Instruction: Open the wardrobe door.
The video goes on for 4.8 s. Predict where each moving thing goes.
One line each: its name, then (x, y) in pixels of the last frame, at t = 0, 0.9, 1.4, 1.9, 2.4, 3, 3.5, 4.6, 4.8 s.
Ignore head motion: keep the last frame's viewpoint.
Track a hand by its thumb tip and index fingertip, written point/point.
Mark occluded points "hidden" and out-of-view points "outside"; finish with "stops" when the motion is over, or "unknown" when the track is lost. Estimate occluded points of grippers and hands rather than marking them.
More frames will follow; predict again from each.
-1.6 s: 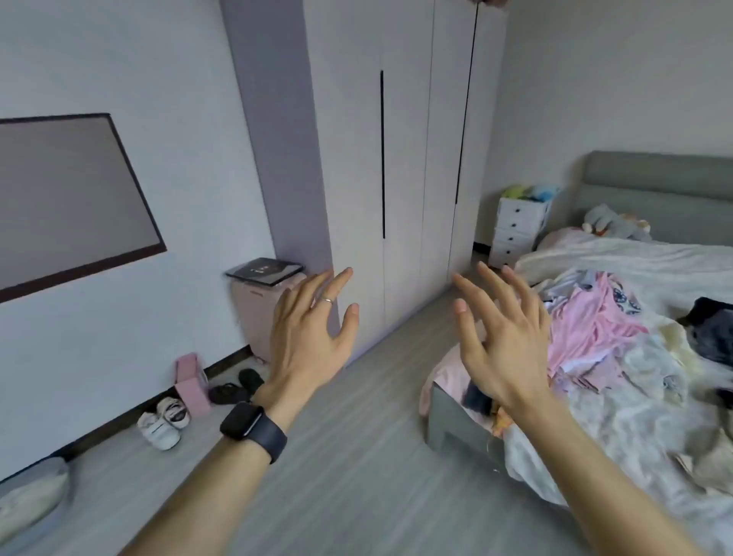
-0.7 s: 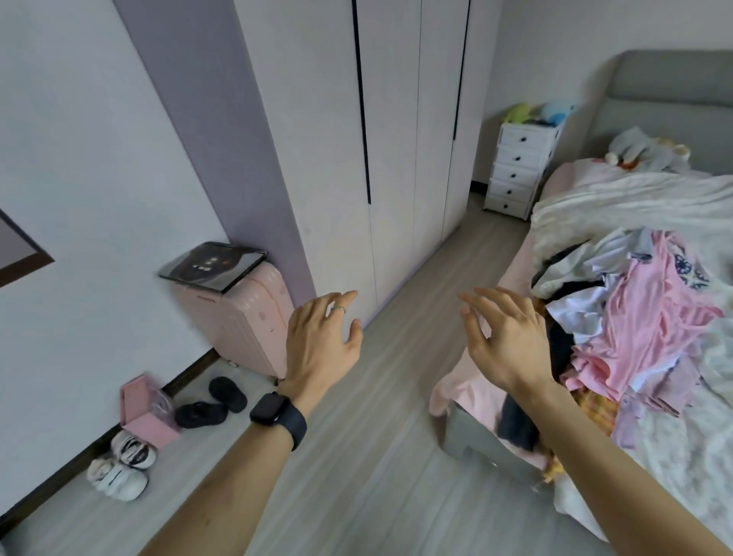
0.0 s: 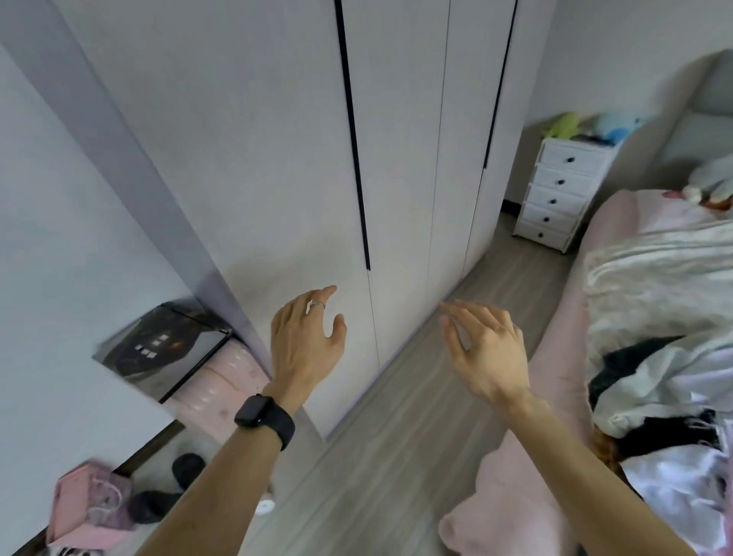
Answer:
wardrobe door with black handle: (263, 172) (263, 172) (263, 172) (262, 98) (295, 115) (339, 133) (305, 186) (233, 245) (233, 245)
left hand: (335, 317)/(329, 288) (357, 152)/(344, 128) (347, 143)/(342, 151) (355, 146)/(351, 154) (385, 160)/(380, 171) (429, 185)/(416, 184) (431, 261)/(434, 223) (414, 317)/(395, 313) (405, 261)/(383, 254)
right hand: (448, 322)/(443, 308) (378, 126)/(379, 100) (362, 131)/(364, 96) (361, 132)/(365, 97) (381, 133)/(370, 105) (426, 139)/(408, 117) (409, 222)/(391, 184) (383, 268)/(368, 245) (408, 220)/(389, 205)

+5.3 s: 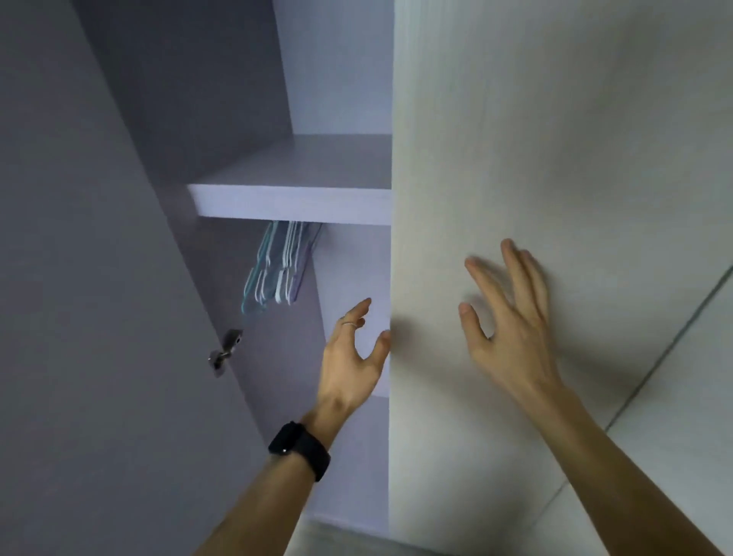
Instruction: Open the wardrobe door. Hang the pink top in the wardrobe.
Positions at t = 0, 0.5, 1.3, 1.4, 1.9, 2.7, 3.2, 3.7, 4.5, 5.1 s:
plain wardrobe door: (527, 218) (565, 182) (526, 339) (531, 377) (720, 473) outside outside outside stops
left hand: (386, 334)/(369, 300) (395, 296)/(395, 278) (417, 398)/(435, 368) (434, 432)/(453, 393) outside outside outside outside unknown
right hand: (471, 303)/(476, 262) (462, 274)/(489, 229) (394, 484)/(459, 441) (413, 502)/(478, 464) outside outside outside outside unknown

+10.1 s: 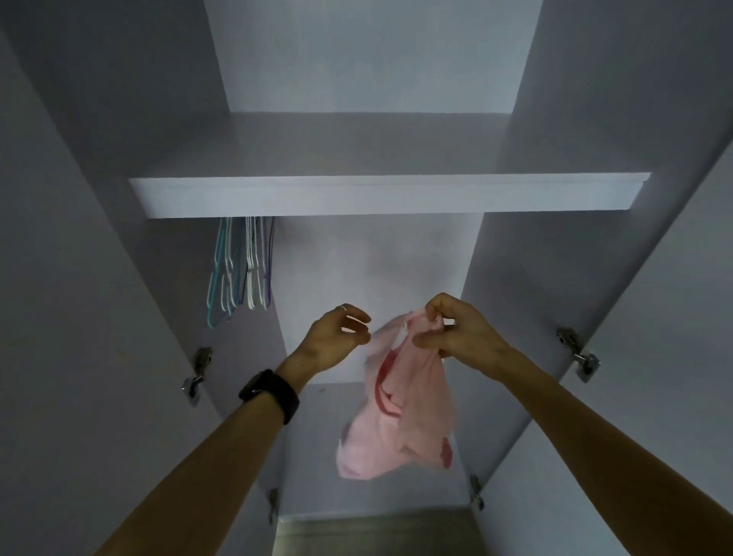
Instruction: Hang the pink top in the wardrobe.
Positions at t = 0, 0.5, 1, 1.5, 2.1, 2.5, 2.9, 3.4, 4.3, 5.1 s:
pink sleeveless top: (403, 401) (441, 395) (377, 412) (344, 423) (292, 478) (198, 466) (207, 444) (199, 448) (392, 517) (397, 488)
purple wire hanger: (270, 261) (270, 261) (270, 261) (270, 261) (270, 261) (270, 261) (268, 255) (299, 234) (378, 377) (399, 358)
left hand: (368, 337)/(370, 323) (390, 297)/(387, 299) (316, 330)/(315, 332) (247, 381)/(244, 394) (196, 344)/(169, 354) (93, 339)/(102, 308) (94, 327)/(91, 309) (97, 343)/(99, 326) (347, 422)/(347, 406) (380, 405)/(387, 380)
right hand: (414, 338)/(430, 326) (499, 321)/(482, 302) (452, 331)/(444, 329) (389, 302)/(413, 315) (329, 328)/(337, 336) (276, 283)/(287, 281) (268, 287)/(270, 302) (312, 252)/(314, 262) (450, 427)/(479, 463) (423, 311)/(420, 336)

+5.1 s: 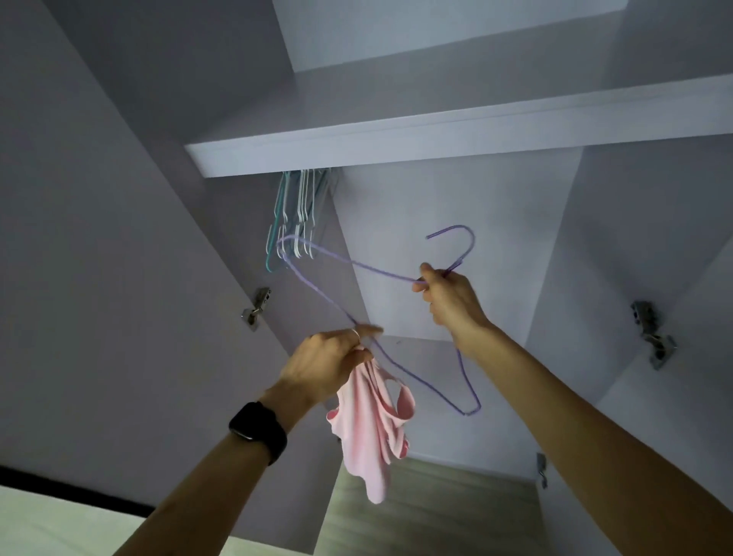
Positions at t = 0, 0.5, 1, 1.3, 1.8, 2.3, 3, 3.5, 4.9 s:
pink sleeveless top: (369, 422) (373, 389) (358, 396) (335, 374) (363, 349) (350, 372) (354, 400) (382, 373) (539, 298)
purple wire hanger: (401, 310) (400, 288) (381, 292) (374, 279) (342, 256) (329, 261) (330, 298) (378, 291) (574, 214)
left hand: (367, 349)/(379, 327) (349, 293)/(331, 278) (257, 302)/(256, 303) (246, 278)/(246, 277) (270, 289)/(273, 284) (301, 253)/(307, 259) (299, 284)/(307, 286) (364, 276)/(375, 273) (456, 161)/(447, 113)
right hand: (424, 264)/(415, 288) (431, 271)/(437, 286) (405, 241)/(431, 274) (375, 232)/(409, 260) (307, 202)/(348, 223) (354, 241)/(356, 230) (411, 289)/(415, 290) (446, 302)/(448, 303) (590, 238)/(595, 235)

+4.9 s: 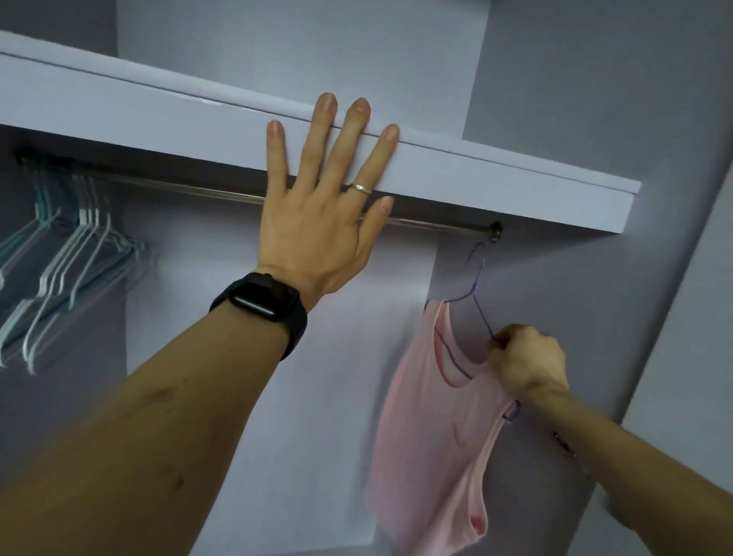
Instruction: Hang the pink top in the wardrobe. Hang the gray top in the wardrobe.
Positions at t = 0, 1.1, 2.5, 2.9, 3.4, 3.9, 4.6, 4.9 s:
pink sleeveless top: (435, 441) (450, 388) (538, 534) hidden hidden hidden hidden hidden
purple wire hanger: (472, 321) (498, 238) hidden hidden hidden hidden hidden hidden
left hand: (386, 194)/(384, 122) (388, 217)/(375, 136) unknown
right hand: (495, 346)/(494, 346) (487, 277)/(478, 290) unknown

